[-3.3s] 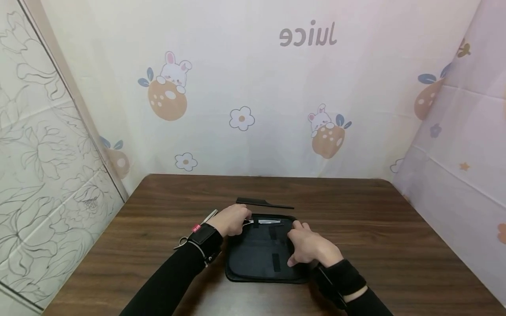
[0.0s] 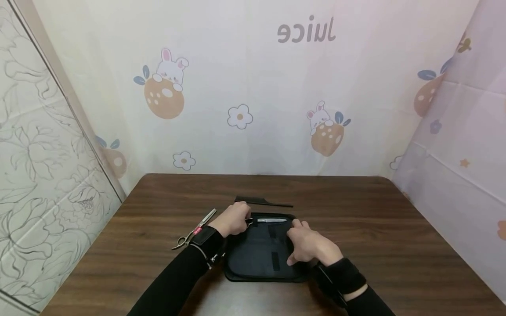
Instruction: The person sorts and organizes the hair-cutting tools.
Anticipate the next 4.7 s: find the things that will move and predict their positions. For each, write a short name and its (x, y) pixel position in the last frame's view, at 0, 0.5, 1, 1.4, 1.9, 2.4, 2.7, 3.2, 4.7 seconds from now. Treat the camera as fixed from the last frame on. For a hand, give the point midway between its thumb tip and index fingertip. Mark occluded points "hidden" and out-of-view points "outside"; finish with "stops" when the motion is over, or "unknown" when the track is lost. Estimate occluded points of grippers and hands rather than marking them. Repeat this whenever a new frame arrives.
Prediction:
silver thinning shears: (195, 229) (195, 229) (195, 229) (195, 229) (195, 229) (195, 229) (195, 229) (197, 229) (211, 223)
left hand: (254, 223) (254, 224) (256, 224) (256, 223) (244, 217) (217, 215) (206, 223) (202, 234) (215, 230)

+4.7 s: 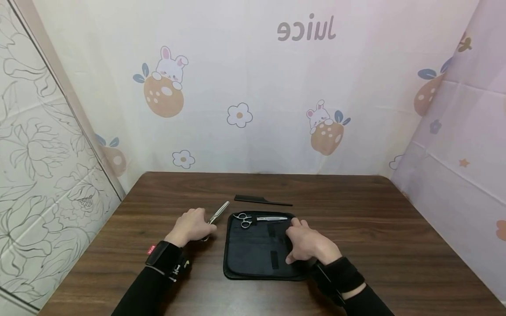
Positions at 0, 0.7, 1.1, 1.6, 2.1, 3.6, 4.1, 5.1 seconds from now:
silver thinning shears: (210, 222) (227, 215) (234, 212) (243, 209) (248, 211) (269, 214) (271, 215) (280, 208)
left hand: (214, 229) (231, 221) (239, 217) (247, 216) (252, 218) (273, 224) stops
right hand: (295, 253) (295, 253) (295, 253) (295, 252) (296, 250) (280, 213) (281, 211) (289, 204)

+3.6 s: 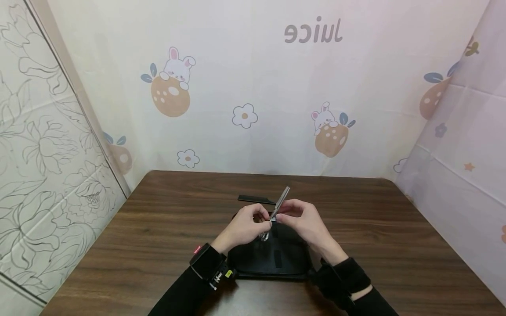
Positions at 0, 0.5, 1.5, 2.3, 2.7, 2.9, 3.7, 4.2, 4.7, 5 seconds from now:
silver thinning shears: (274, 214) (276, 215) (285, 208) (288, 209) (288, 210) (289, 211) (294, 214) (293, 220) stops
left hand: (277, 224) (280, 224) (276, 225) (261, 231) stops
right hand: (285, 213) (286, 211) (294, 205) (296, 206) (296, 207) (298, 207) (299, 212) (298, 219) stops

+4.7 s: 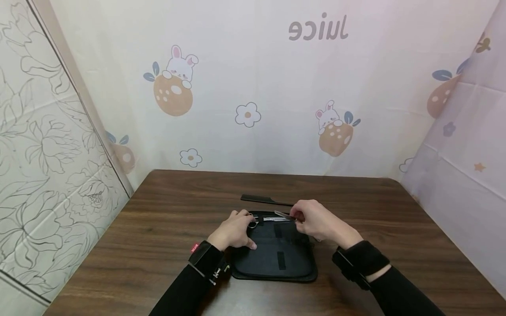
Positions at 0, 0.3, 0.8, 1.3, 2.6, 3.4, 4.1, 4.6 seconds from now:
silver thinning shears: (297, 222) (298, 223) (301, 224) (304, 226) (303, 230) (296, 231) (292, 231) (290, 231)
right hand: (302, 221) (303, 223) (306, 225) (308, 227) (308, 232) (300, 233) (297, 234) (294, 234)

